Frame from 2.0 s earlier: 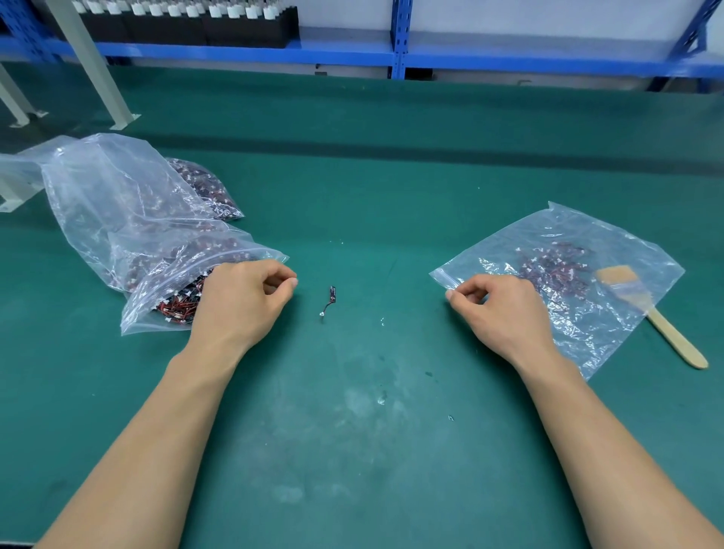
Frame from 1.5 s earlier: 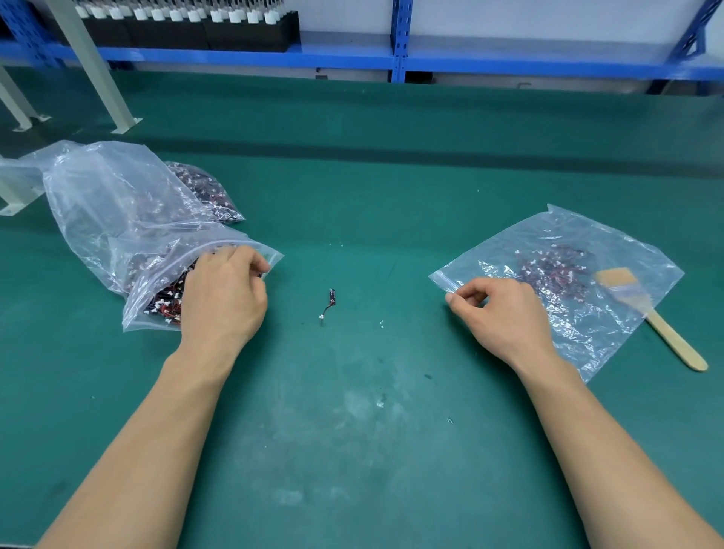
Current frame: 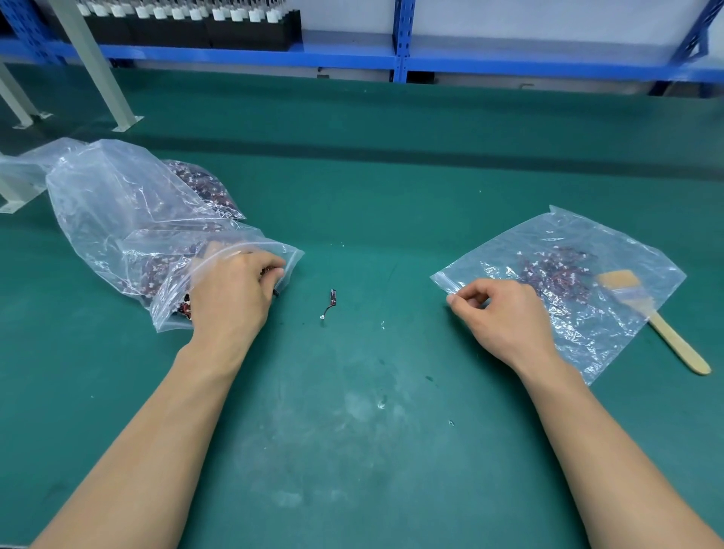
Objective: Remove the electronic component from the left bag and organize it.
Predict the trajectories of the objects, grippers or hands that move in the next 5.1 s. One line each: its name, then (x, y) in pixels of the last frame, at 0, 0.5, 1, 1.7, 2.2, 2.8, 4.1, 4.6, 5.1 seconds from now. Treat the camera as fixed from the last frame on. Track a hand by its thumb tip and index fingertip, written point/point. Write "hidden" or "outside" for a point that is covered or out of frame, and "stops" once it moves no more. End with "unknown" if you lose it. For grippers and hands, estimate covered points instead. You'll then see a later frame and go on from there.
small black circuit board with red wire: hidden (282, 290) (356, 290) (369, 305) (374, 291) hidden (358, 295) (363, 311) (361, 310)
small black circuit board with red wire: hidden hidden hidden (372, 310) (376, 294) hidden (402, 285) (401, 287) (397, 291)
left hand: (275, 266)/(279, 267) (283, 257)/(282, 255) (351, 285)/(356, 277) (358, 301)/(371, 289) (364, 295)/(372, 283) (371, 300)/(379, 292) (352, 278)/(359, 279) (368, 288)/(366, 286) (322, 273)/(326, 272)
right hand: (453, 295)/(460, 309) (454, 296)/(461, 310) (452, 296)/(459, 310) (452, 300)/(456, 308) (377, 298)/(385, 289) (371, 305)/(374, 308) (406, 295)/(410, 300) (400, 297)/(404, 302) (395, 296)/(400, 301)

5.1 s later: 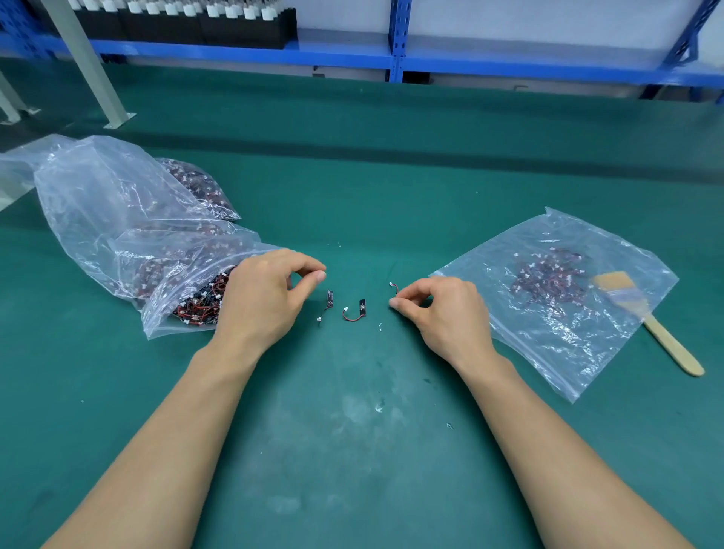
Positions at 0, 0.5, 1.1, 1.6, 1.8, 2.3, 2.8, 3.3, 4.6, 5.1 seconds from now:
small black circuit board with red wire: hidden hidden hidden hidden hidden (284, 293) (287, 301) (356, 303) (419, 304) (419, 304)
left hand: (319, 274)/(323, 273) (270, 294)/(290, 276) (272, 291)/(283, 272) (268, 291)/(282, 272) (282, 298)/(285, 274) (269, 298)/(282, 275) (268, 295)/(285, 271) (351, 301)/(360, 275) (288, 276)/(295, 266) (236, 331)/(282, 295)
right hand: (392, 297)/(397, 302) (406, 292)/(410, 308) (420, 288)/(423, 304) (420, 287)/(424, 304) (418, 287)/(423, 304) (418, 287)/(424, 307) (417, 287)/(423, 306) (356, 311)/(361, 297) (430, 289)/(418, 280) (429, 289)/(419, 279)

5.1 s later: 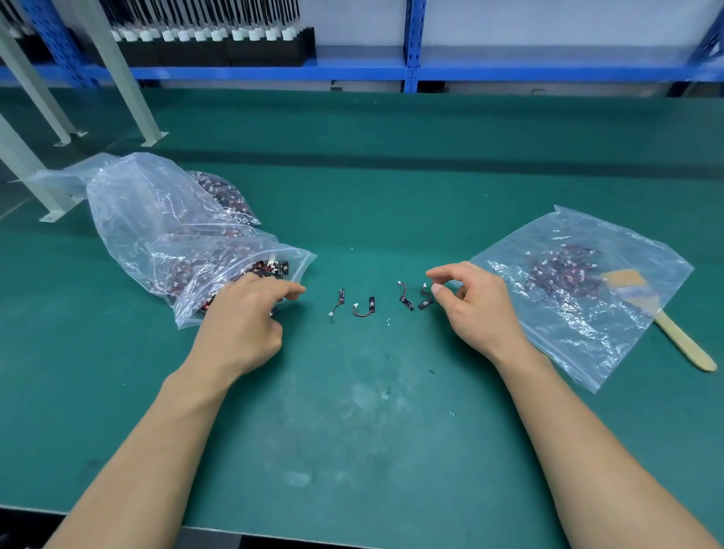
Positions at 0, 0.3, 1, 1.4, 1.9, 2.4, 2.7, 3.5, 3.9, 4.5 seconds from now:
small black circuit board with red wire: (368, 308) (368, 308) (368, 308) (368, 308) (368, 308) (368, 308) (368, 308) (385, 302) (381, 308) (381, 308)
small black circuit board with red wire: hidden hidden (299, 309) (318, 295) (321, 297) (326, 294) stops
left hand: (256, 324)/(297, 292) (261, 320)/(298, 297) (282, 322)/(316, 303) (318, 300)/(336, 277) (304, 292)/(320, 278) (315, 284)/(330, 281) (329, 294)/(339, 287) (379, 326)/(387, 309) (309, 294)/(313, 285) (274, 283)/(282, 282)
right hand: (436, 286)/(426, 277) (432, 286)/(425, 277) (431, 286)/(424, 279) (436, 284)/(428, 280) (450, 288)/(436, 278) (426, 295)/(426, 289) (429, 298)/(426, 293) (433, 289)/(430, 292) stops

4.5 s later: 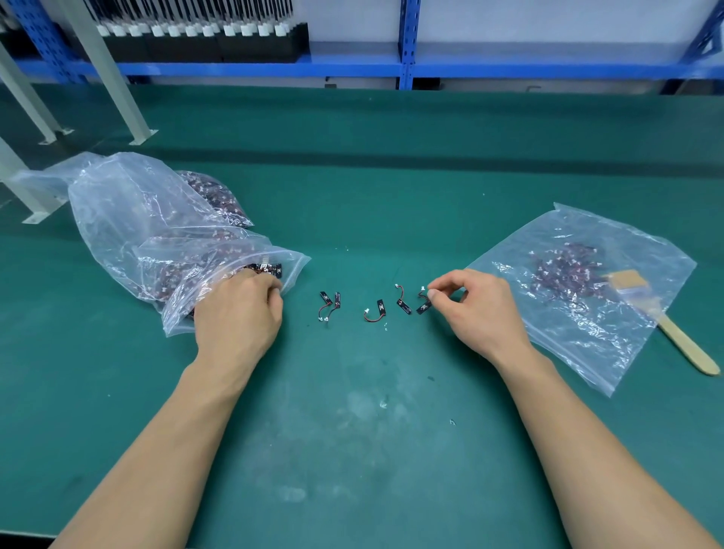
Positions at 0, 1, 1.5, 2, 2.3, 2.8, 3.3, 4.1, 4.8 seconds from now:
small black circuit board with red wire: hidden (305, 329) (310, 350) (310, 350) (309, 349) stops
small black circuit board with red wire: hidden hidden hidden hidden hidden hidden (283, 291) (346, 351) (346, 351)
left hand: (267, 287)/(275, 286) (296, 336)/(298, 332) (295, 323)/(292, 323) (288, 314)/(298, 308) (280, 313)/(284, 315) (277, 312)/(282, 315) (266, 302)/(274, 298) (296, 304)/(295, 306) (281, 271)/(283, 270)

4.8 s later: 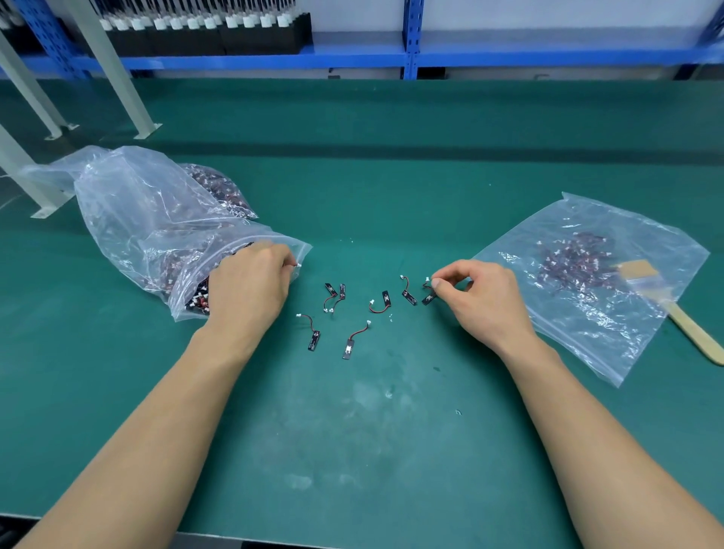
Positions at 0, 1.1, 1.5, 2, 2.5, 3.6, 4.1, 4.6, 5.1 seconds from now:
small black circuit board with red wire: hidden (395, 339) (384, 357) stops
small black circuit board with red wire: hidden hidden hidden hidden hidden (388, 344) (426, 356) (417, 351) (417, 351)
left hand: (286, 263)/(288, 261) (395, 341)/(395, 347) (382, 346)/(379, 331) (276, 271)/(284, 266) (256, 283)/(277, 275) (381, 313)/(396, 297) (431, 355)/(424, 330) (387, 294)/(378, 291) (262, 275)/(282, 255)

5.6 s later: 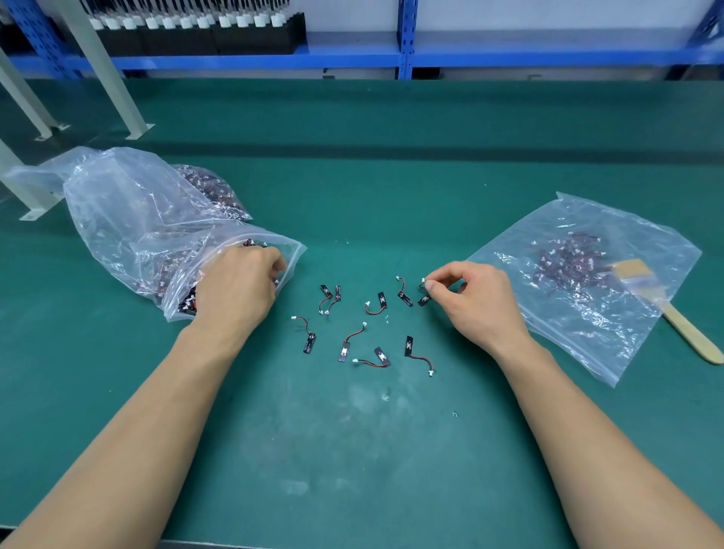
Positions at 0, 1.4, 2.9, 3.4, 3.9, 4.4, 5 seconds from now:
small black circuit board with red wire: hidden (439, 330) (449, 351) stops
left hand: (257, 278)/(276, 267) (426, 325)/(428, 315) (315, 268)/(314, 270) (323, 275)/(320, 273) (319, 273)/(318, 272) stops
right hand: (431, 282)/(426, 289) (440, 274)/(437, 281) (444, 277)/(440, 284) (430, 278)/(425, 281) (441, 271)/(436, 279) stops

